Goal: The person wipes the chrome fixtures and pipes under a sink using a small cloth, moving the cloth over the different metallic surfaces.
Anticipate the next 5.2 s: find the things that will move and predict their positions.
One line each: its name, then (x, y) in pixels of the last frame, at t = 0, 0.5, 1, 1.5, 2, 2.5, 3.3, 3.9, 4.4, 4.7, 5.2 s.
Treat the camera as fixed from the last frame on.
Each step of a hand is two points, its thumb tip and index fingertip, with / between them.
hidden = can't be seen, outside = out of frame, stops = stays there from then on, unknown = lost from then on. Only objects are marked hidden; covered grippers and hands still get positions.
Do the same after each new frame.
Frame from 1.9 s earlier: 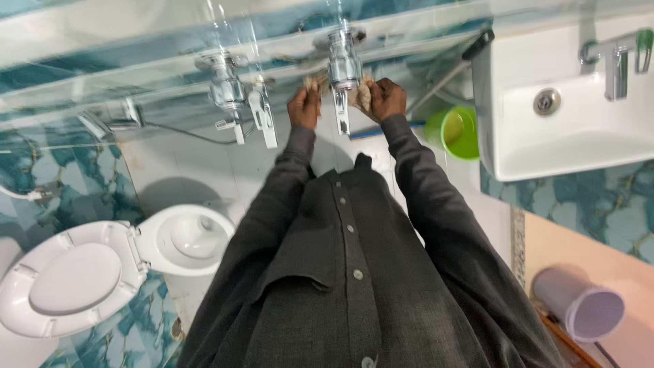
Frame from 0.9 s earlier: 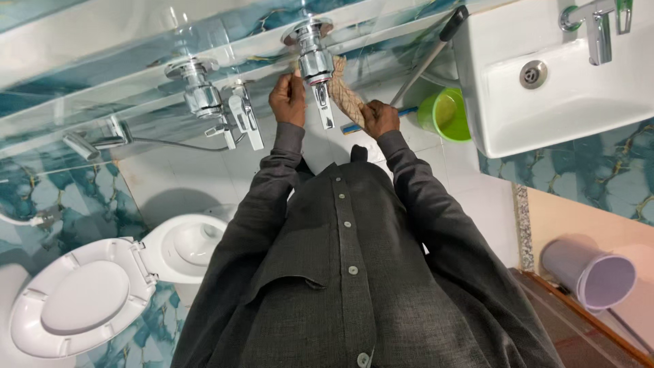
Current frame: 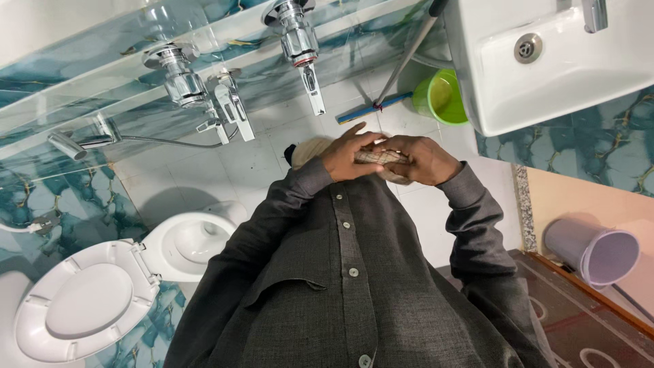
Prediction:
beige checked cloth: (376, 157) (335, 151) (285, 74) (293, 73) (290, 74) (337, 94) (327, 69) (317, 77) (291, 78) (294, 84) (315, 71)
left hand: (381, 171)/(385, 144) (318, 172)/(317, 161) (270, 82)/(270, 74) (285, 77)/(288, 73) (284, 79)/(280, 69) (294, 93)/(288, 80) (288, 79)/(290, 74) (287, 75)/(289, 70) (287, 77)/(283, 68) (291, 85)/(285, 75) (299, 93)/(296, 78)
right hand: (385, 172)/(374, 151) (371, 136)/(369, 126) (329, 55)/(330, 57) (349, 47)/(349, 40) (331, 46)/(325, 37) (350, 85)/(356, 68) (334, 47)/(335, 58) (316, 51)/(309, 53) (316, 57)/(308, 57) (316, 72)/(304, 74) (313, 101)/(308, 87)

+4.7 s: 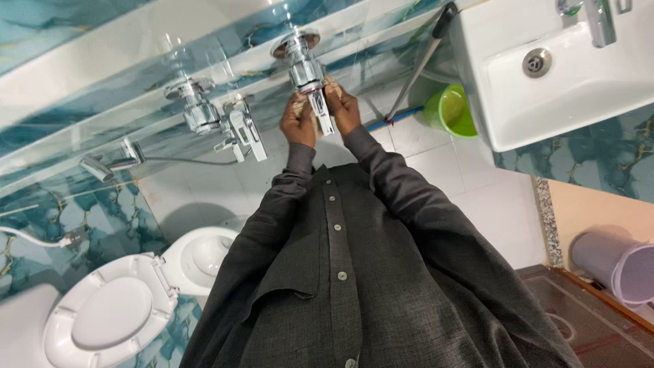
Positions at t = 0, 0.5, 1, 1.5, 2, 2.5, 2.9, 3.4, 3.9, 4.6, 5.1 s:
beige checked cloth: (309, 102) (328, 90) (327, 87) (337, 93) (338, 98) (342, 93) (364, 127) (350, 147) (331, 111) (320, 113) (321, 113)
left hand: (306, 104)/(300, 94) (314, 111)/(310, 97) (310, 115)/(301, 101) (305, 122)/(311, 114) (305, 118)/(314, 110) (306, 112)/(318, 106) (316, 130)/(327, 124) (321, 147)/(325, 135) (283, 121)/(293, 114) (325, 134)/(314, 113) (323, 137)/(317, 114)
right hand: (329, 91)/(318, 93) (327, 119)/(321, 106) (324, 125)/(322, 103) (323, 143)/(323, 117) (323, 143)/(313, 122) (321, 133)/(320, 115) (415, 92)/(407, 90) (394, 123)/(378, 119) (368, 94)/(361, 95) (334, 116)/(325, 102) (331, 115)/(322, 109)

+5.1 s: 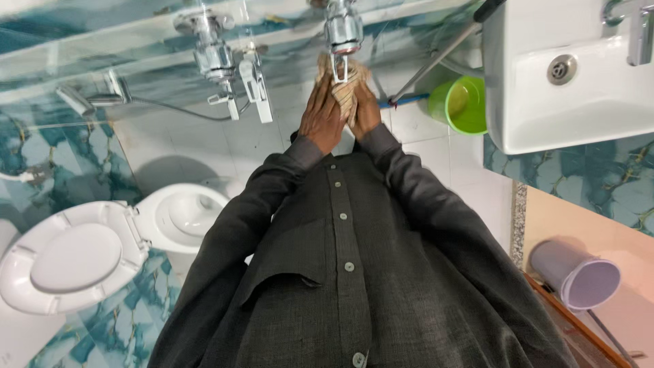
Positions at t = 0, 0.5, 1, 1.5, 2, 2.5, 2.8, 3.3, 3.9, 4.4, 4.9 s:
beige checked cloth: (344, 90) (358, 79) (349, 100) (331, 66) (314, 49) (319, 78) (318, 60) (330, 68) (329, 74) (329, 85) (326, 89)
left hand: (343, 116)/(342, 90) (366, 118)/(363, 95) (350, 121)/(346, 99) (316, 79)/(329, 63) (311, 73)/(332, 66) (311, 79)/(329, 66) (312, 79)/(332, 70) (321, 68)/(326, 60) (316, 68)/(320, 55) (316, 60)/(318, 51) (318, 69)/(328, 64)
right hand: (353, 93)/(343, 85) (354, 89)/(354, 76) (368, 93)/(352, 85) (333, 92)/(333, 69) (316, 85)/(316, 63) (322, 120)/(324, 89) (317, 101)/(324, 67) (355, 64)/(350, 51) (360, 71)/(358, 55) (359, 62)/(346, 54) (355, 76)/(343, 66)

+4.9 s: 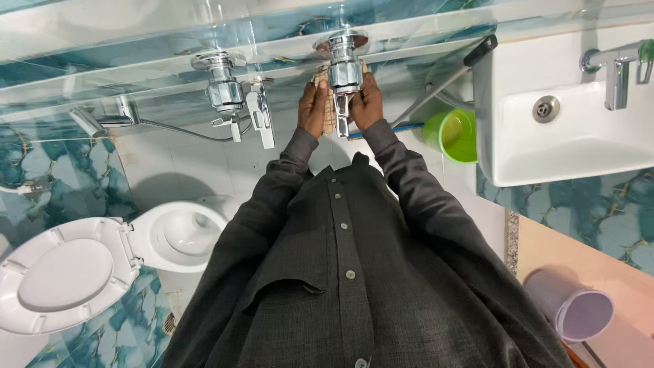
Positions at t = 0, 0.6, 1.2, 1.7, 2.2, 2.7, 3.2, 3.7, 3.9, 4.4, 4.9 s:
beige checked cloth: (330, 102) (333, 97) (340, 98) (336, 88) (338, 99) (326, 90) (322, 94) (321, 92) (327, 92) (325, 102) (332, 86)
left hand: (323, 83)/(332, 80) (331, 82)/(330, 81) (335, 93)/(331, 79) (328, 74)/(325, 69) (336, 101)/(329, 112) (326, 96)/(327, 93) (315, 80)/(316, 70) (315, 74)/(321, 66) (321, 85)/(327, 77) (317, 88)/(318, 77) (320, 76)/(319, 77)
right hand: (357, 91)/(346, 82) (350, 87)/(353, 69) (348, 96)/(349, 90) (349, 70)/(348, 68) (347, 96)/(350, 84) (349, 87)/(344, 76) (349, 72)/(342, 58) (354, 76)/(346, 65) (357, 78)/(349, 62) (335, 85)/(340, 76) (355, 80)/(351, 61)

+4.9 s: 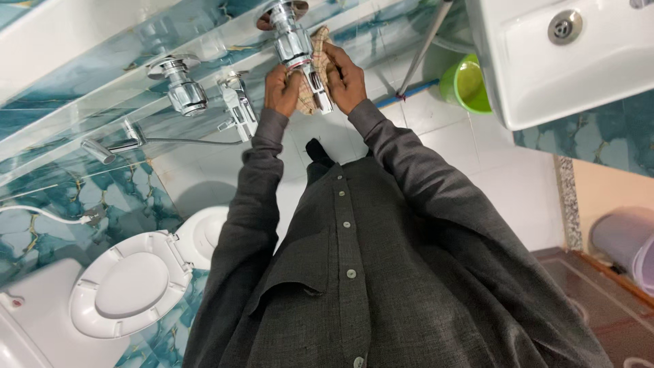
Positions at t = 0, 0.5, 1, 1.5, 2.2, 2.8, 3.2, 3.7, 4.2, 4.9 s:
beige checked cloth: (313, 77) (308, 75) (303, 82) (313, 85) (325, 96) (319, 152) (261, 92) (290, 89) (301, 101) (296, 90)
left hand: (298, 69)/(298, 69) (303, 75)/(305, 65) (308, 91)/(306, 78) (315, 110)/(318, 107) (319, 119)/(321, 108) (276, 154)/(286, 146) (237, 99)/(248, 81) (283, 104)/(287, 98) (292, 110)/(293, 106) (291, 102)/(294, 99)
right hand: (334, 65)/(326, 45) (329, 60)/(320, 38) (327, 66)/(314, 48) (329, 83)/(327, 61) (335, 90)/(333, 74) (351, 131)/(341, 121) (294, 72)/(289, 57) (298, 101)/(292, 74) (315, 105)/(305, 88) (308, 95)/(301, 83)

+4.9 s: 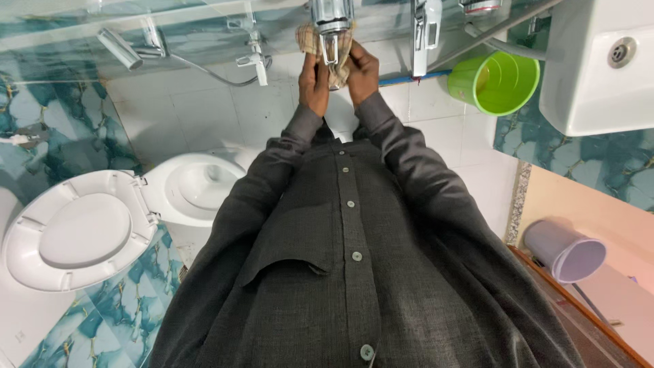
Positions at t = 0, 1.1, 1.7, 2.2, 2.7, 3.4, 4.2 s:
beige checked cloth: (333, 53) (295, 77) (291, 75) (295, 84) (302, 69) (313, 59) (313, 50)
left hand: (325, 65)/(328, 63) (279, 68)/(286, 58) (277, 66)/(287, 51) (274, 73)/(282, 59) (280, 52)/(284, 43) (293, 53)/(298, 51) (292, 61)/(293, 56)
right hand: (343, 63)/(339, 47) (307, 63)/(307, 41) (295, 63)/(296, 46) (300, 93)/(296, 58) (312, 53)/(308, 26) (330, 31)/(324, 24) (336, 28)/(338, 17)

